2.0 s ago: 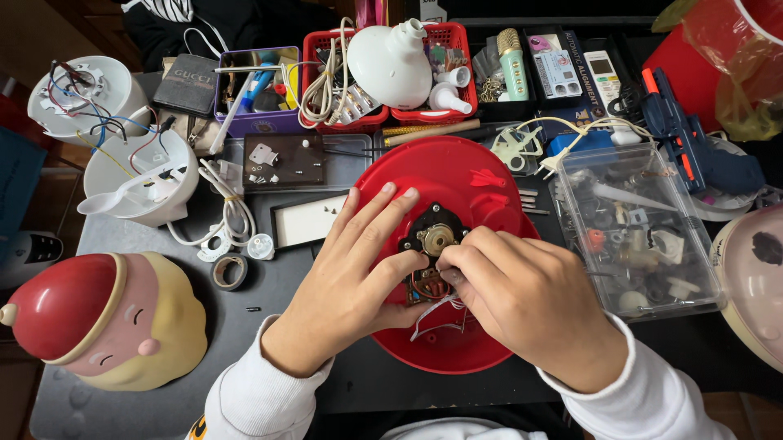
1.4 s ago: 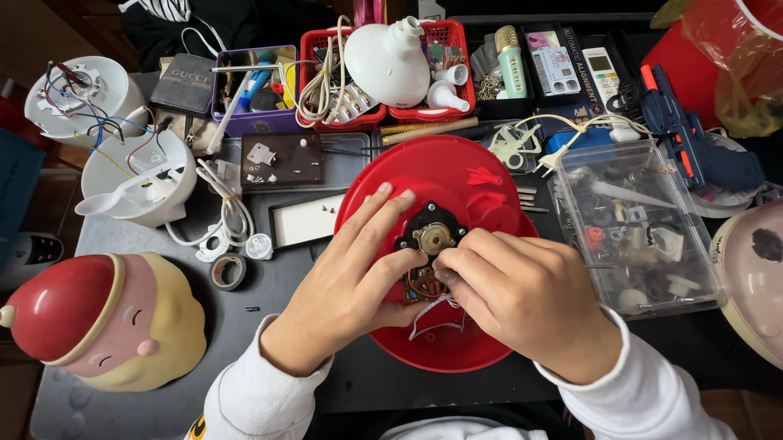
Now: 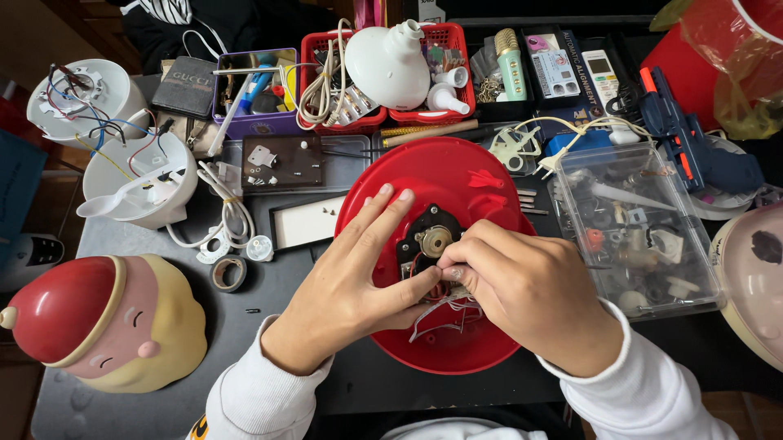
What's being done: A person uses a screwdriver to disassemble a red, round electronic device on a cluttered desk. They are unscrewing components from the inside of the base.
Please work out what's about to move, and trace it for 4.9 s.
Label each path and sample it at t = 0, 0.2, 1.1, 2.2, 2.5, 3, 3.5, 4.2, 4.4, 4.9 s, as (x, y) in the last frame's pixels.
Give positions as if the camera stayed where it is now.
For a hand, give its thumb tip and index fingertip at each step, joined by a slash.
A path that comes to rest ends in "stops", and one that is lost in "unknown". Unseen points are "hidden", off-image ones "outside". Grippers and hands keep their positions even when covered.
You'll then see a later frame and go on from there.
red and black screwdriver: hidden hidden (599, 276) (585, 332) (586, 339) (571, 345) (556, 368) (553, 355) (555, 355) (529, 364)
right hand: (458, 256)/(455, 267) (453, 257)/(455, 267) (453, 260)/(461, 263) (582, 343)/(625, 383) (580, 346)/(633, 389) (575, 356)/(611, 389) (550, 391)/(565, 406) (563, 374)/(588, 403) (564, 375)/(587, 401) (515, 384)/(529, 399)

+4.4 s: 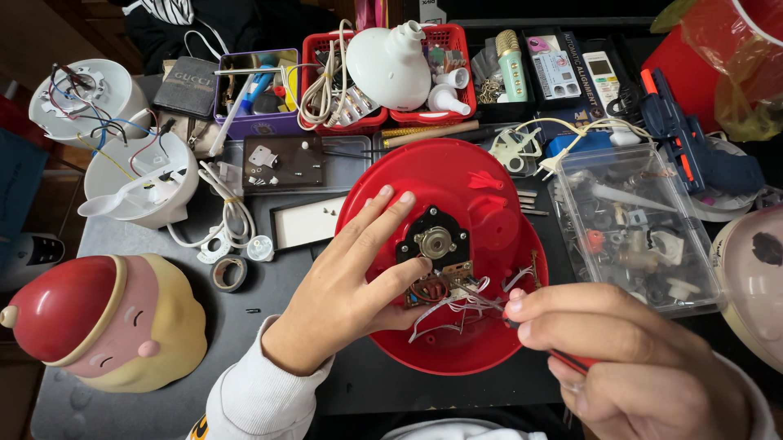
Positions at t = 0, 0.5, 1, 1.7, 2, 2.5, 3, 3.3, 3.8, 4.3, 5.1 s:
red and black screwdriver: (557, 353) (530, 363) (528, 333) (563, 303) (576, 292) (598, 273) (554, 260) (527, 252) (538, 259) (541, 249) (560, 242)
left hand: (438, 294)/(419, 265) (439, 295)/(417, 263) (438, 289)/(419, 265) (425, 293)/(407, 244) (428, 295)/(406, 235) (439, 296)/(415, 206) (439, 299)/(413, 202) (439, 297)/(415, 204) (437, 291)/(409, 191) (445, 303)/(419, 205) (446, 307)/(424, 207)
right hand: (566, 373)/(589, 399) (516, 382)/(531, 398) (518, 362)/(544, 365) (476, 268)/(472, 253) (445, 274)/(448, 264) (452, 276)/(440, 273) (476, 250)/(473, 246) (499, 237)/(505, 252) (491, 244)/(506, 248) (512, 230)/(482, 205) (457, 310)/(445, 216)

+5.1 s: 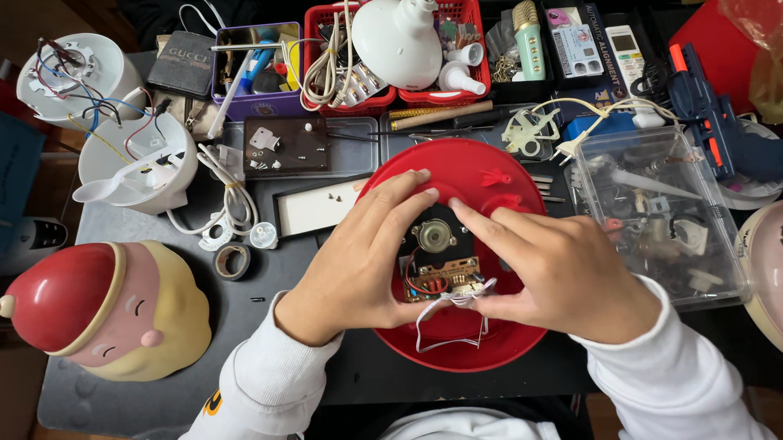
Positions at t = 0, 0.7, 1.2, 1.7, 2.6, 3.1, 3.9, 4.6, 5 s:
red and black screwdriver: (583, 234) (597, 229) (577, 275) (581, 284) (506, 292) (500, 293) (496, 287) (491, 280) (491, 276)
left hand: (459, 302)/(436, 195) (456, 302)/(434, 195) (463, 304)/(441, 199) (463, 306)/(442, 199) (464, 302)/(430, 192) (470, 306)/(439, 196) (470, 302)/(446, 201) stops
right hand: (468, 302)/(457, 204) (472, 298)/(451, 202) (547, 275)/(506, 209) (525, 250)/(515, 248) (469, 274)/(462, 280) (467, 271)/(472, 290) (460, 281)/(450, 283) (455, 272)/(455, 276) (454, 270)/(453, 269)

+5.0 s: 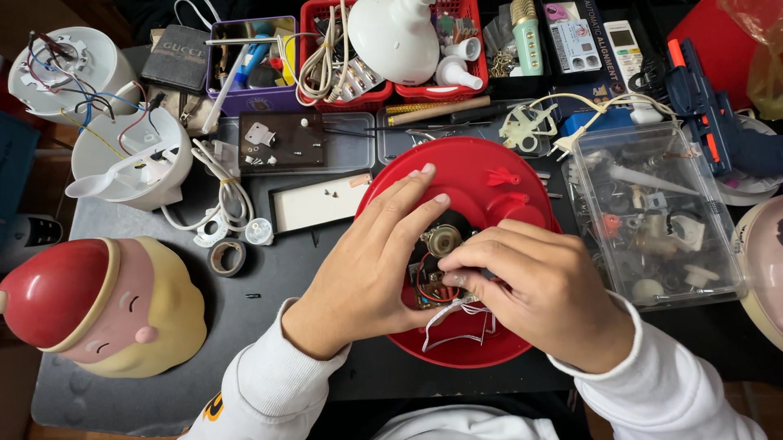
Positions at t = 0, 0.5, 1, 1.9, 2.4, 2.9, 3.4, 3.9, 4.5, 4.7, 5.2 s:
red and black screwdriver: (487, 273) (483, 265) (481, 264) (488, 261) (492, 258) (496, 256) (494, 255) (487, 259) (490, 276) (489, 269) (489, 266)
left hand: (465, 298)/(445, 200) (454, 279)/(438, 281) (452, 298)/(431, 276) (447, 290)/(438, 278) (451, 289)/(439, 276) (449, 299)/(443, 270) (456, 298)/(440, 269) (451, 291)/(432, 274) (456, 305)/(436, 265) (434, 339)/(443, 268) (431, 267)/(431, 268)
right hand: (449, 267)/(448, 265) (452, 263)/(459, 269) (450, 267)/(454, 269) (448, 271)/(461, 267) (452, 266)/(463, 264) (449, 267)/(465, 265) (452, 264)/(465, 262) (449, 256)/(460, 253) (458, 259)/(451, 263) (453, 258)/(456, 260) (450, 259)/(456, 258)

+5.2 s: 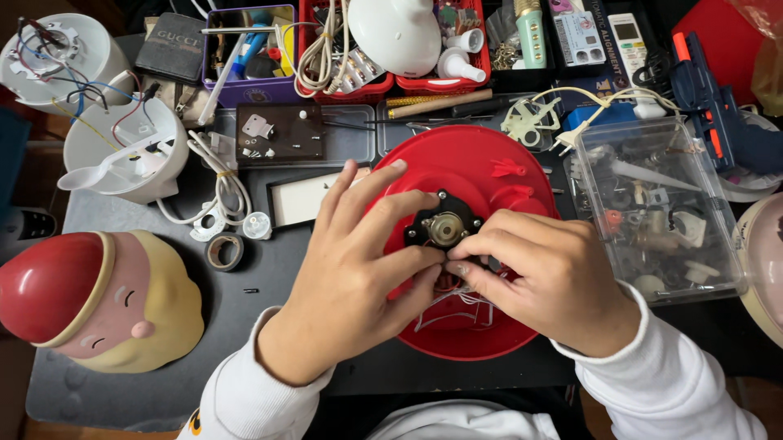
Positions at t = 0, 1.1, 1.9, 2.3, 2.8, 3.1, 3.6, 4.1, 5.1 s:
red and black screwdriver: (493, 263) (599, 250) (582, 316) (582, 316) (575, 331) (568, 340) (559, 349) (549, 368) (567, 346)
left hand: (434, 263)/(434, 264) (452, 252)/(431, 259) (449, 265)/(428, 261) (446, 259)/(425, 260) (441, 255)/(425, 264) (447, 257)/(433, 266) (453, 263)/(436, 263) (448, 260)/(436, 264) (443, 261)/(439, 262)
right hand: (453, 255)/(459, 254) (574, 260)/(545, 237) (614, 346)/(618, 341) (609, 340)/(620, 343) (588, 356)/(611, 355) (576, 377)/(611, 370) (550, 389)/(582, 367) (561, 394)/(536, 323) (611, 399)/(592, 320)

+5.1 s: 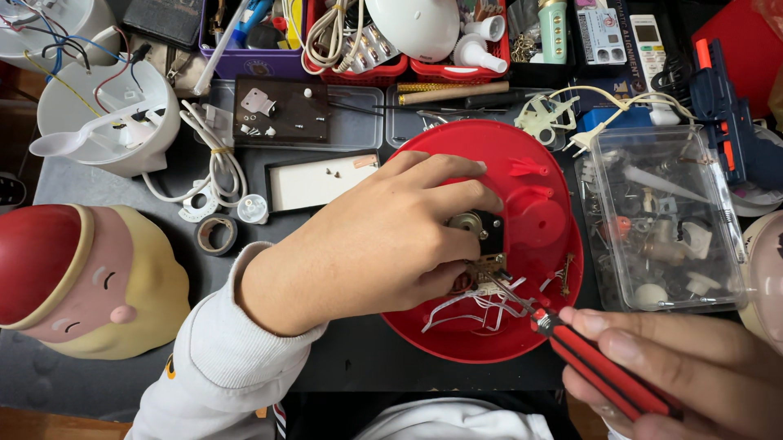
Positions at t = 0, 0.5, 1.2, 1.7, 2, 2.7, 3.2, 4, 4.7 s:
red and black screwdriver: (585, 356) (600, 334) (601, 318) (592, 339) (568, 355) (560, 368) (566, 353) (579, 336) (577, 338)
right hand: (627, 413)/(616, 331) (607, 380)/(671, 378) (635, 370)/(604, 290) (599, 391)/(630, 365) (617, 409)/(581, 331) (599, 419)/(557, 338) (586, 408)/(590, 349) (575, 390)/(630, 367) (567, 384)/(627, 376)

